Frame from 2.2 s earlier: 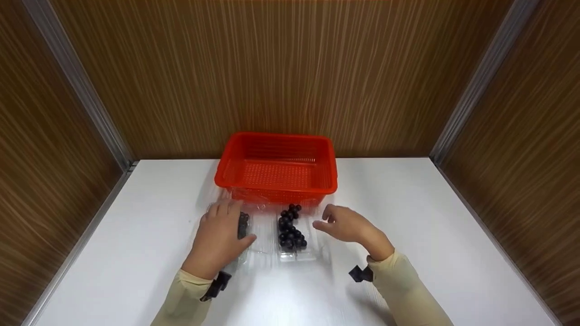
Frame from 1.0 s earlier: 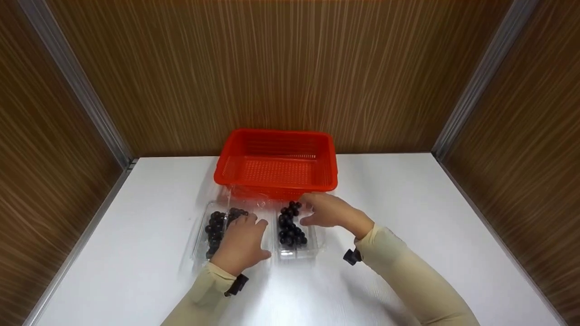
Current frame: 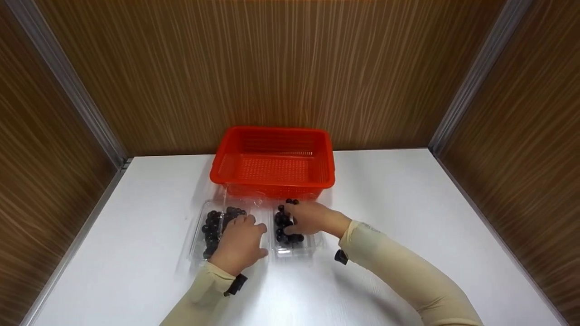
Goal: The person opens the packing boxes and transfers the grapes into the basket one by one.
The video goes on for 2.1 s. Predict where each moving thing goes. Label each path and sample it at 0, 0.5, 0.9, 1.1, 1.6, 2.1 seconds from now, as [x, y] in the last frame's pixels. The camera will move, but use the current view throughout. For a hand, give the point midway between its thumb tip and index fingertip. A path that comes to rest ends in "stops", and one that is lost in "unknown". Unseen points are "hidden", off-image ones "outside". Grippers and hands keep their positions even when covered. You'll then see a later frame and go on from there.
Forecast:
right hand: [290, 224] [291, 224] [292, 220] [291, 219] [287, 209] [288, 203]

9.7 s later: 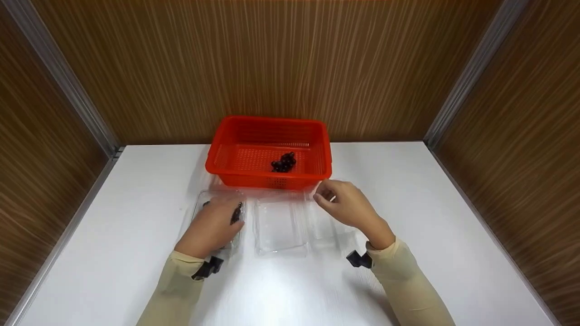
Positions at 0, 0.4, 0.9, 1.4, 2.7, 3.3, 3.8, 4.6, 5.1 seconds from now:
clear plastic clamshell box: [305, 221] [301, 219] [300, 218] [300, 217] [323, 216] [338, 212] stops
clear plastic clamshell box: [218, 225] [218, 224] [222, 225] [226, 226] [256, 224] stops
large bunch of dark grapes: [225, 221] [224, 221] [226, 224] [231, 224] [258, 223] [262, 222] stops
left hand: [249, 208] [234, 212] [236, 217] [240, 220] [266, 227] stops
right hand: [320, 197] [319, 198] [318, 200] [318, 202] [318, 200] [299, 226] [290, 239] [285, 239] [284, 242]

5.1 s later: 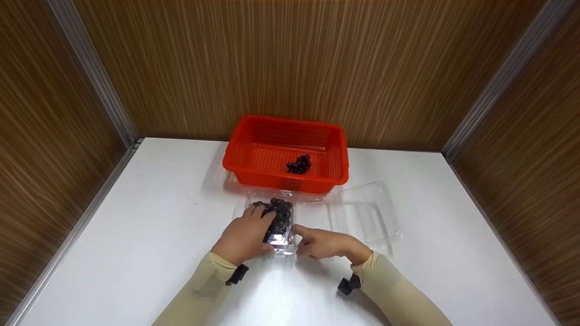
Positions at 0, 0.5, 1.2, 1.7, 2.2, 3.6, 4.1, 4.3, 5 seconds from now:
left hand: [278, 229] [281, 230] [283, 230] [289, 230] [300, 238] [303, 238] [301, 236] [299, 236] [268, 197]
right hand: [297, 244] [299, 245] [298, 244] [297, 243] [300, 245] [296, 240] [297, 243] [297, 244] [307, 252]

